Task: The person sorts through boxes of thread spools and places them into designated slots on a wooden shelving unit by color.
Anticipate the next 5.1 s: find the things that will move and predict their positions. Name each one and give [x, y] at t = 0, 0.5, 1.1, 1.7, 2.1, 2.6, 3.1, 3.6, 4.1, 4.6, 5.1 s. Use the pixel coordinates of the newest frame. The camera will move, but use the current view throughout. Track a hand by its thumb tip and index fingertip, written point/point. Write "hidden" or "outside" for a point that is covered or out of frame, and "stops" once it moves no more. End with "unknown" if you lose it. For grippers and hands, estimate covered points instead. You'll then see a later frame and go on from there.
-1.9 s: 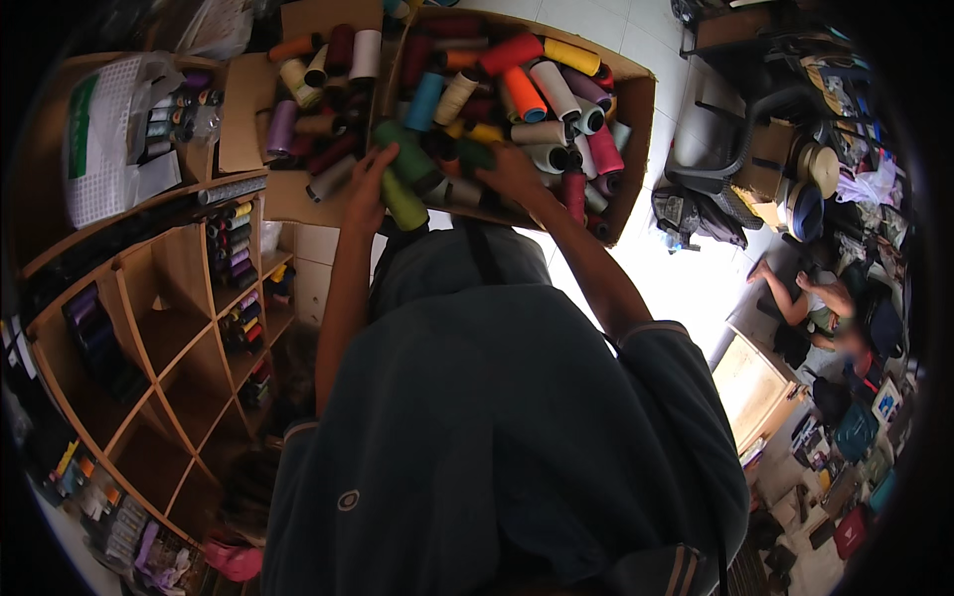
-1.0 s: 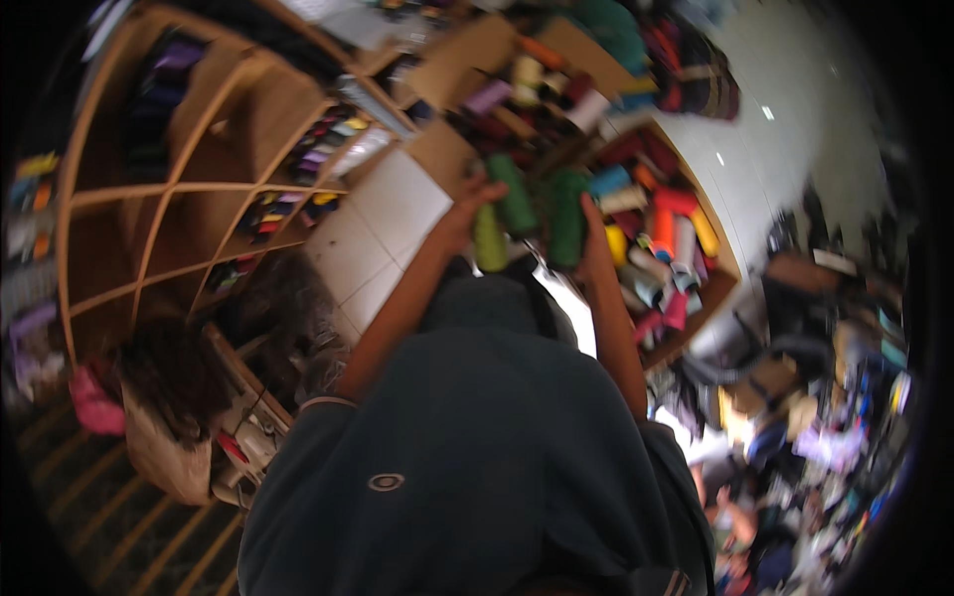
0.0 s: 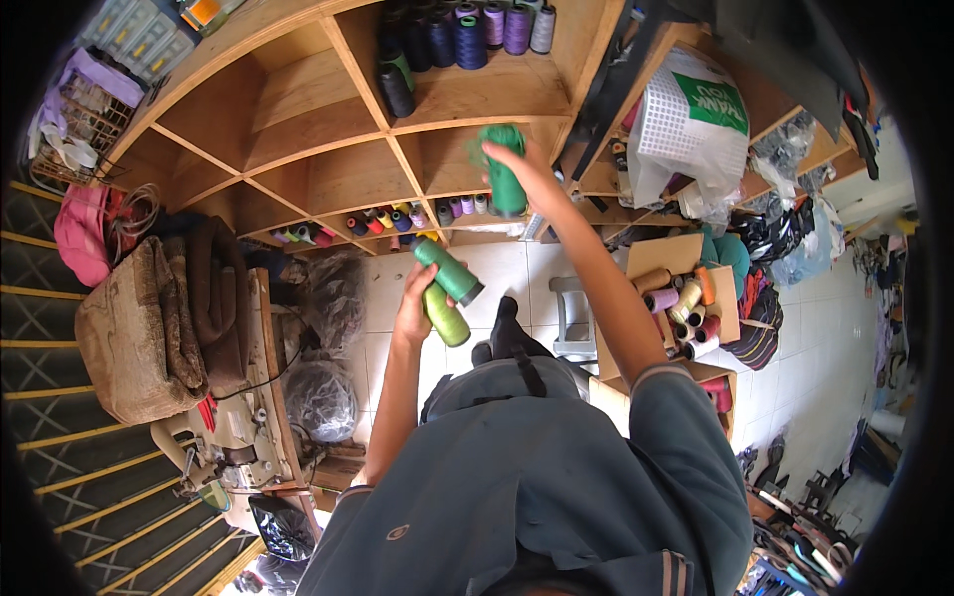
green thread spool: [447, 271] [426, 150] [423, 66] [436, 55] [416, 72] [406, 76] [414, 65] [423, 60] stops
lime green thread spool: [444, 314] [433, 199] [412, 128] [354, 92] [351, 89] [347, 88] [338, 92] [340, 94] [449, 166] [457, 187] [468, 109]
green spool with loose tangled thread: [504, 168] [444, 66] [433, 51] [468, 55] [442, 54] [427, 56] [444, 83] [459, 82] [454, 60] [446, 53] [448, 54]
left hand: [433, 264]/[442, 246] [417, 145]/[420, 135] [433, 70]/[398, 43] [426, 42]/[406, 21] [409, 45]/[393, 16] [401, 44]/[385, 23] [396, 39]/[384, 25] [389, 44]/[377, 33] [455, 101]/[451, 102] [460, 136]/[461, 139] [456, 61]/[458, 71]
right hand: [485, 148]/[487, 143] [426, 76]/[410, 47] [434, 60]/[432, 38] [465, 62]/[462, 44] [437, 56]/[435, 35] [419, 62]/[415, 35] [424, 80]/[435, 59] [433, 69]/[448, 59] [445, 82]/[467, 53] [441, 80]/[462, 63] [466, 130]/[464, 103]

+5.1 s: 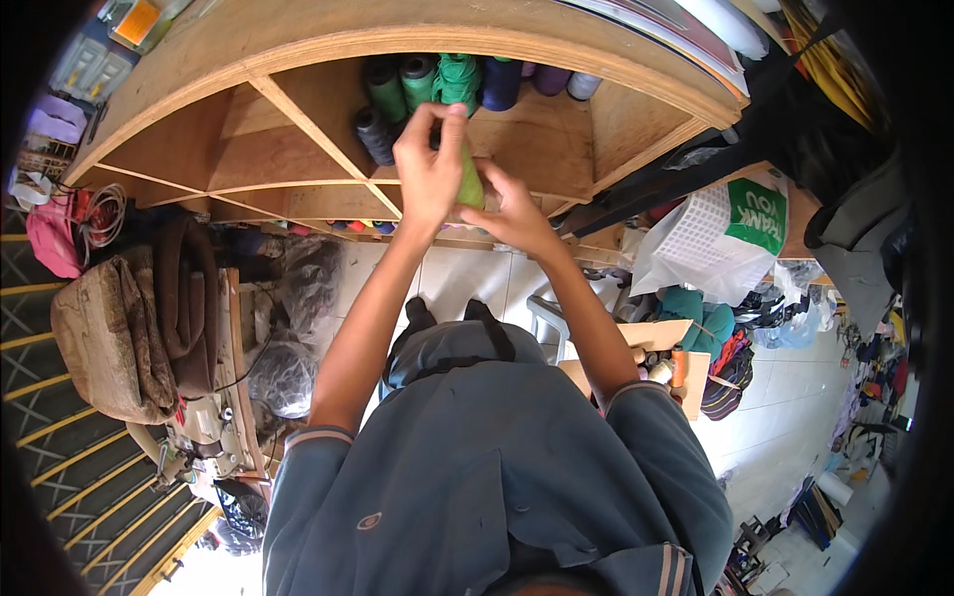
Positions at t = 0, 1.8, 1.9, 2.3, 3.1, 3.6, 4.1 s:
lime green thread spool: [465, 176] [491, 103] stops
left hand: [461, 113]/[462, 124] [404, 211]/[414, 205] [393, 202]/[416, 191] [524, 272]/[555, 288] [534, 534]/[583, 532] [611, 496]/[619, 487] [582, 461]/[588, 450]
right hand: [457, 202]/[463, 161] [390, 156]/[415, 133] [395, 178]/[414, 154] [492, 325]/[535, 303] [576, 510]/[582, 496] [577, 501]/[598, 498] [571, 472]/[587, 466]

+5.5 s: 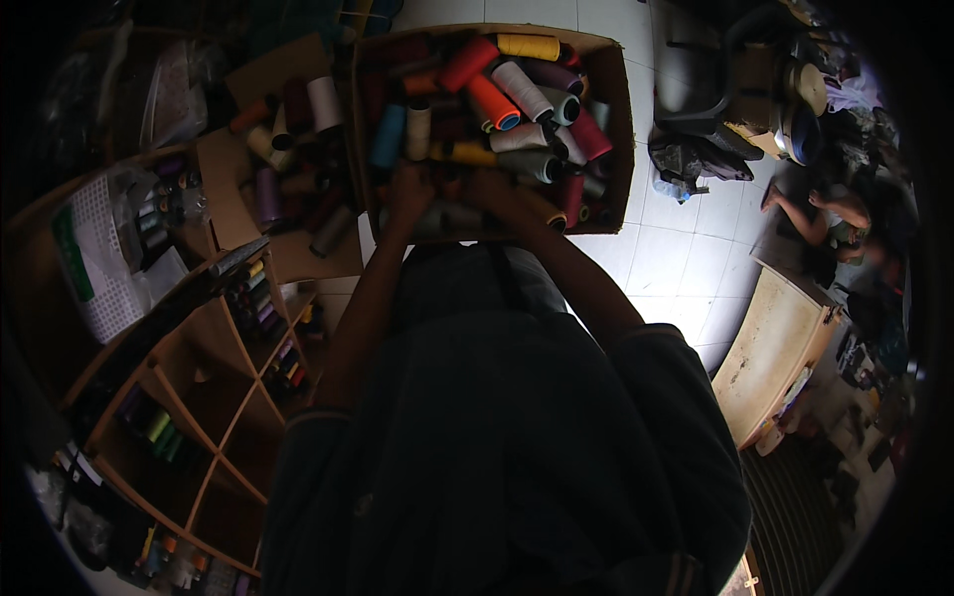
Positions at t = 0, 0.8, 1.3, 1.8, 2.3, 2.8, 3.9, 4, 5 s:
light purple thread spool: hidden [476, 169] [473, 190] [395, 320] [303, 427] [228, 405] [178, 363] [176, 374] [124, 399]
dark purple thread spool: hidden hidden [394, 213] [350, 329] [328, 431] [270, 434] [153, 384] [159, 399] [156, 409]
grey thread spool: [120, 387] [120, 387] [120, 387] [120, 387] [120, 387] [120, 387] [115, 375] [130, 383] [144, 403]
left hand: [431, 176]/[426, 173] [431, 159]/[412, 158] [367, 197]/[350, 191] [345, 298]/[324, 281] [315, 414]/[299, 403] [257, 416]/[244, 413] [126, 366]/[122, 380] [132, 382]/[126, 395] [140, 399]/[131, 400]
right hand: [446, 189]/[466, 186] [491, 135]/[492, 122] [461, 133]/[430, 166] [377, 280]/[376, 289] [273, 381]/[290, 395] [234, 387]/[230, 372] [187, 348]/[185, 335] [186, 360]/[182, 346] [124, 380]/[111, 369]

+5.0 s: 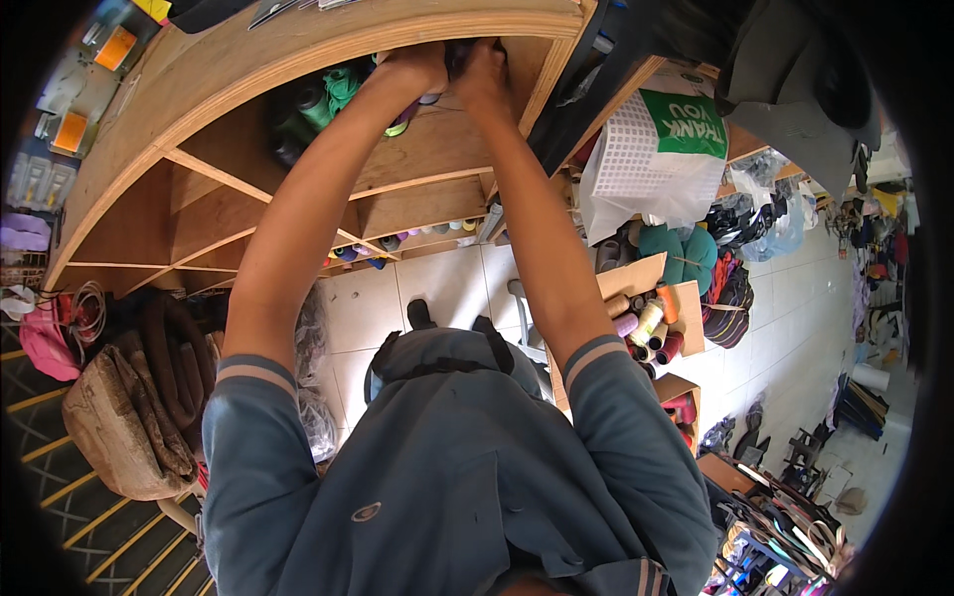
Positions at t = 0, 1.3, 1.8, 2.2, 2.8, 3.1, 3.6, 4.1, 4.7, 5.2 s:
dark purple thread spool: [407, 110] [422, 226] [429, 235] [480, 181] [460, 69] [464, 69] [469, 85] stops
left hand: [434, 84]/[424, 54] [436, 190]/[422, 163] [383, 187]/[400, 181] [454, 133]/[450, 113] [439, 62]/[437, 30] [442, 69]/[444, 43] [442, 66]/[436, 36] [523, 230]/[555, 241] [616, 437]/[623, 426] [583, 424]/[597, 413]
right hand: [456, 55]/[484, 40] [433, 103]/[445, 87] [427, 175]/[438, 153] [450, 190]/[473, 156] [452, 82]/[490, 65] [451, 84]/[493, 72] [469, 109]/[492, 96] [483, 324]/[528, 288] [605, 487]/[589, 454] [598, 486]/[611, 491]

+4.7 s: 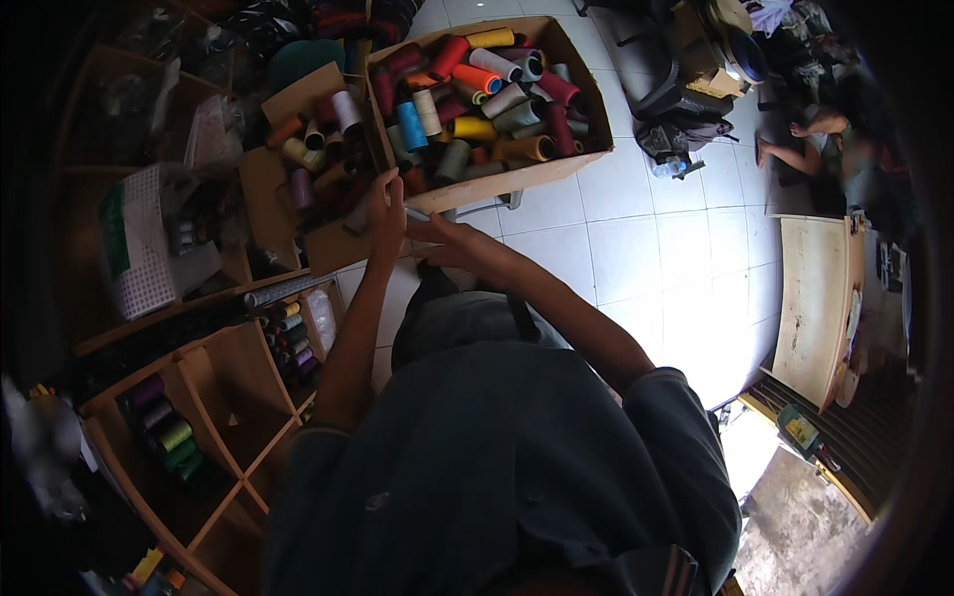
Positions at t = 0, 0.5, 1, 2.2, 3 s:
bright orange thread spool: [477, 77] [477, 77] [477, 77] [477, 77] [452, 76]
left hand: [402, 182]/[399, 167] [462, 179]/[451, 163] [470, 199]/[477, 166] [468, 130]/[449, 110] [421, 131]/[443, 132]
right hand: [441, 208]/[415, 224] [534, 160]/[544, 140] [532, 135]/[537, 108] [524, 108]/[527, 89] [447, 90]/[445, 69]

